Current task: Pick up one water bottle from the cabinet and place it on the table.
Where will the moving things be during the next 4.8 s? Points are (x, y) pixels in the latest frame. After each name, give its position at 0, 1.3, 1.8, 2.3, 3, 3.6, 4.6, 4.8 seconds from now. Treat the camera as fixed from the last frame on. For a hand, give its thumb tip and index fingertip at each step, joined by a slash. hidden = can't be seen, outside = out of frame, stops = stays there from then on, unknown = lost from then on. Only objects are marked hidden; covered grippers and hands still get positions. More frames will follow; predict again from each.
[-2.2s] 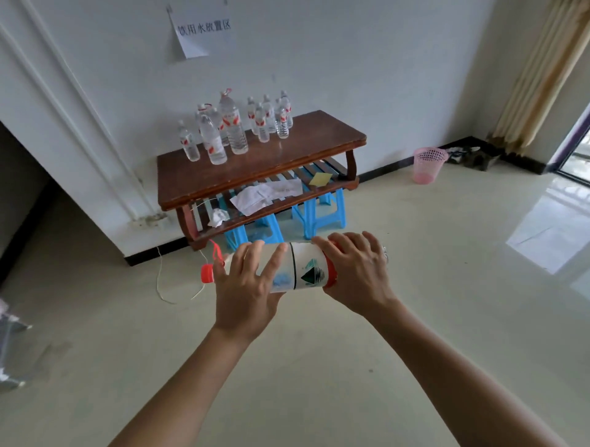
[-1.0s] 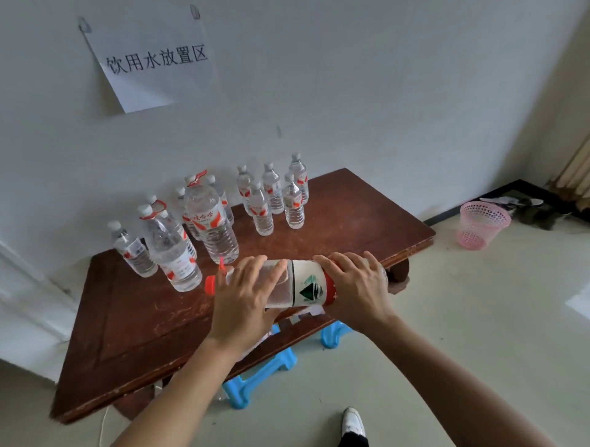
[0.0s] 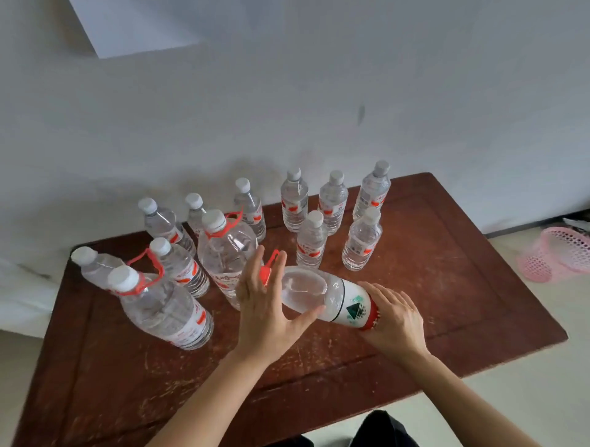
large red-capped water bottle: (330, 298) (351, 277) (336, 271) (336, 271) hidden hidden hidden hidden
left hand: (322, 301)/(279, 251) (365, 241)/(360, 213) (317, 346)/(291, 323) outside unknown
right hand: (348, 324)/(359, 286) (363, 307)/(357, 269) (348, 355)/(350, 332) outside unknown

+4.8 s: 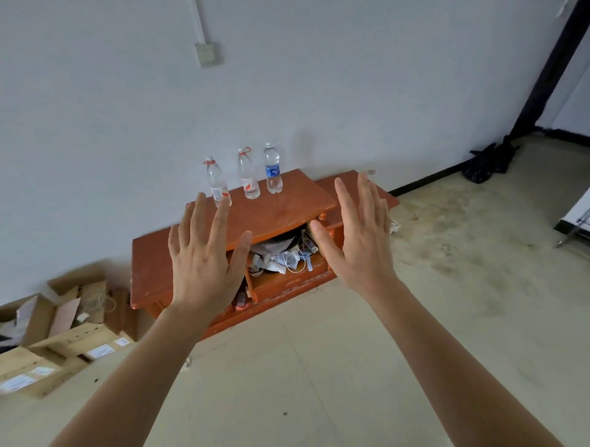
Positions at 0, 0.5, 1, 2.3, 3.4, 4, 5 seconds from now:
white-capped water bottle with red handle: (218, 182) (218, 182) (218, 182) (236, 187) (255, 216) (256, 223) (5, 298)
left hand: (243, 232)/(222, 200) (225, 169)/(209, 155) (234, 155)/(216, 140) (232, 199)/(221, 183) (251, 215)/(242, 197) (252, 219)/(245, 208) (43, 304)/outside
right hand: (317, 221)/(342, 179) (265, 168)/(277, 141) (262, 151)/(270, 132) (235, 166)/(235, 163) (259, 212)/(252, 198) (260, 218)/(256, 206) (63, 271)/outside

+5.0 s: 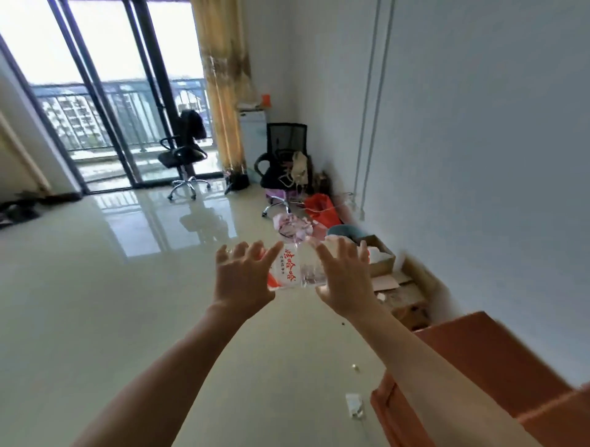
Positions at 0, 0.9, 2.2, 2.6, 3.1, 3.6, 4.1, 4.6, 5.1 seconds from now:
white-capped water bottle with red handle: (295, 265) outside outside outside outside outside outside outside outside
left hand: (273, 298)/(273, 249) outside outside outside outside outside outside outside outside
right hand: (322, 293)/(314, 242) outside outside outside outside outside outside outside outside

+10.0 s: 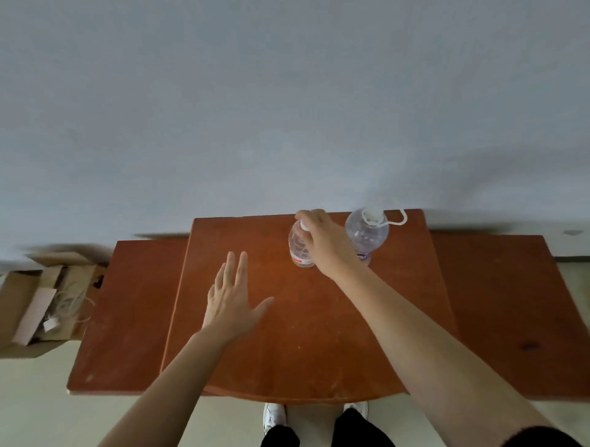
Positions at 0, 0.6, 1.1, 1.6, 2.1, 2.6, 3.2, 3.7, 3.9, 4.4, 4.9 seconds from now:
white-capped water bottle with red handle: (302, 243) (352, 289) (333, 316) (333, 309) (327, 360) (181, 403) hidden hidden hidden hidden hidden
left hand: (276, 295)/(243, 249) (325, 292)/(337, 251) (320, 330)/(319, 287) (322, 330)/(328, 278) (323, 386)/(310, 344) outside unknown
right hand: (301, 230)/(301, 219) (386, 319)/(393, 298) (339, 341)/(367, 294) (339, 330)/(353, 287) (345, 386)/(337, 341) (188, 439)/(155, 409) unknown

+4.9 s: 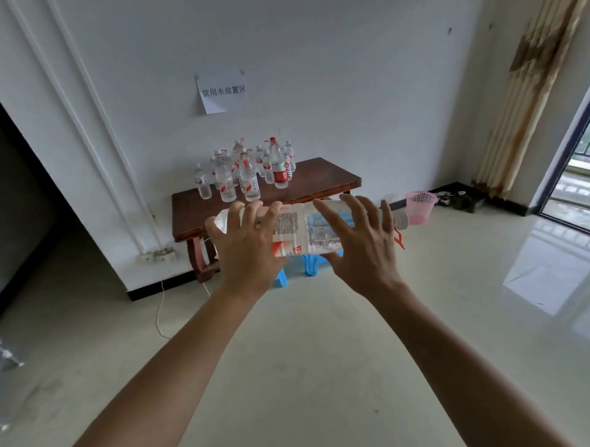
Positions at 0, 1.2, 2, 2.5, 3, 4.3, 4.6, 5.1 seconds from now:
white-capped water bottle with red handle: (306, 229) (282, 156) (312, 131) (305, 142) (302, 154) hidden hidden hidden
left hand: (282, 252)/(272, 205) (271, 164)/(269, 147) (305, 144)/(298, 133) (308, 156)/(296, 150) (310, 166)/(300, 164) (289, 163)/(275, 163) (320, 189)/(309, 193) (273, 308)/(260, 340)
right hand: (323, 252)/(321, 197) (291, 167)/(287, 142) (323, 112)/(329, 115) (304, 126)/(306, 127) (296, 142)/(298, 141) (284, 156)/(270, 145) (296, 186)/(265, 173) (227, 299)/(170, 287)

